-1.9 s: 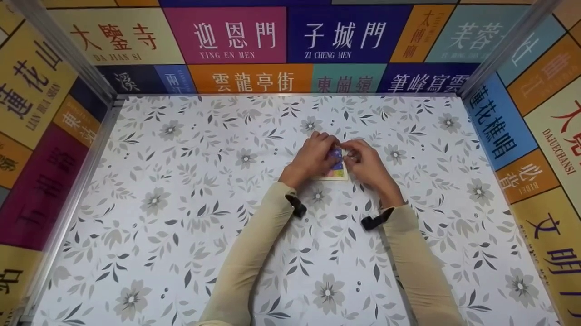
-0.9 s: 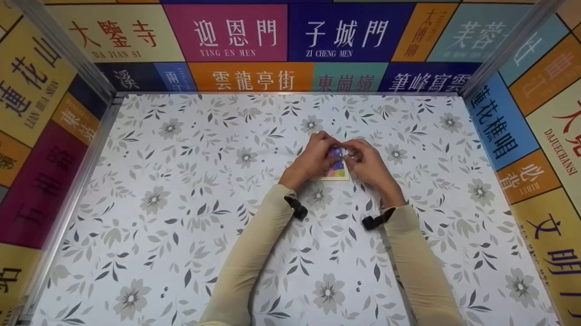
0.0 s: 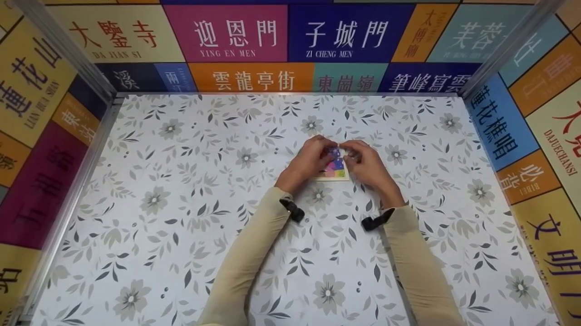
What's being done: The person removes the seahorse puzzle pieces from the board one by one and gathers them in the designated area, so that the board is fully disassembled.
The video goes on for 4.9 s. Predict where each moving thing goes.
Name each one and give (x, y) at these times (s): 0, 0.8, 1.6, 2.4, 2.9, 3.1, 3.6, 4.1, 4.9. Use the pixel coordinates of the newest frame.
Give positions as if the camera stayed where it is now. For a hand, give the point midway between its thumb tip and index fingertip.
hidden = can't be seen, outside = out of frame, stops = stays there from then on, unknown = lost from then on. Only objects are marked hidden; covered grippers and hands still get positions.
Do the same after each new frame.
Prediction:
blue corner puzzle piece with white dots: (335, 153) (304, 150) (300, 153) (300, 152) hidden hidden hidden hidden hidden
left hand: (341, 146) (309, 144) (305, 147) (305, 146) (316, 147) (325, 148) (335, 149) stops

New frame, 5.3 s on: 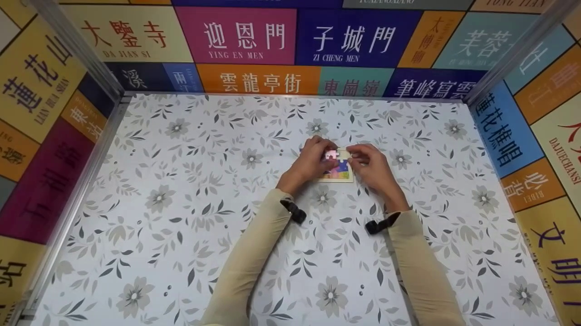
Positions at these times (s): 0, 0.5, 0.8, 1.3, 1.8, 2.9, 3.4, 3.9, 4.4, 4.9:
pink seahorse head puzzle piece: (331, 155) (333, 156) (333, 156) (327, 152) (308, 148) (292, 153) stops
left hand: (342, 152) (341, 151) (340, 152) (334, 147) (315, 145) (297, 148) (297, 148) (297, 148) (299, 147) (310, 151)

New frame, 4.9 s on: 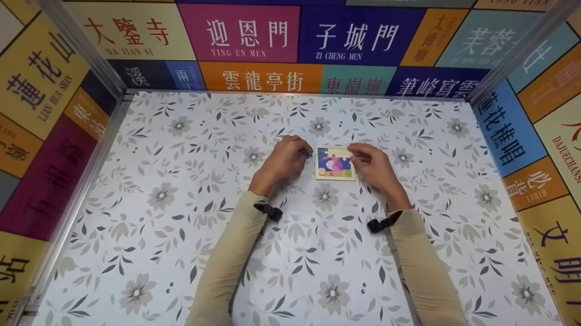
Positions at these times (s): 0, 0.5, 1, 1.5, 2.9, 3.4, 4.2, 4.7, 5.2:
teal and blue corner puzzle piece: (322, 152) (323, 154) (323, 156) (323, 155) (323, 152) (319, 147) (301, 143) (286, 142) (279, 148)
left hand: (313, 149) (334, 151) (334, 154) (334, 152) (330, 147) (324, 144) (305, 138) (291, 139) (284, 143)

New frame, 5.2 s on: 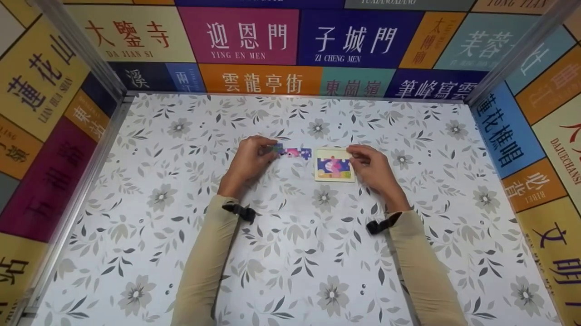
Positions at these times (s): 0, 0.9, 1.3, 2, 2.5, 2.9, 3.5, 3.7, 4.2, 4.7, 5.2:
left hand: (283, 145) (282, 148) (282, 148) (296, 146) (322, 155) (337, 159) (346, 159) stops

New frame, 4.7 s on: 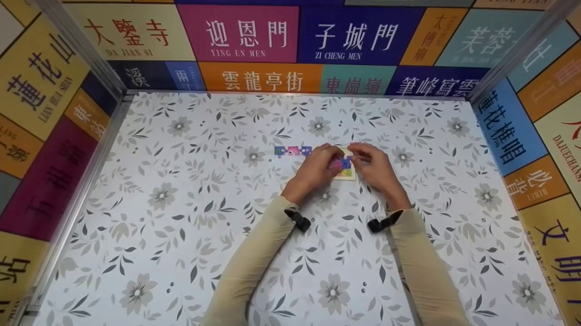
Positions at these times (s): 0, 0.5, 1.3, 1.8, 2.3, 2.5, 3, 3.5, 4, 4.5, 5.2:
blue edge puzzle piece with pink patch: (346, 164) (346, 164) (345, 163) (344, 160) (337, 157) (330, 156) (311, 157) (307, 161) stops
left hand: (347, 157) (346, 156) (346, 156) (346, 154) (338, 151) (332, 150) (314, 151) (309, 157) stops

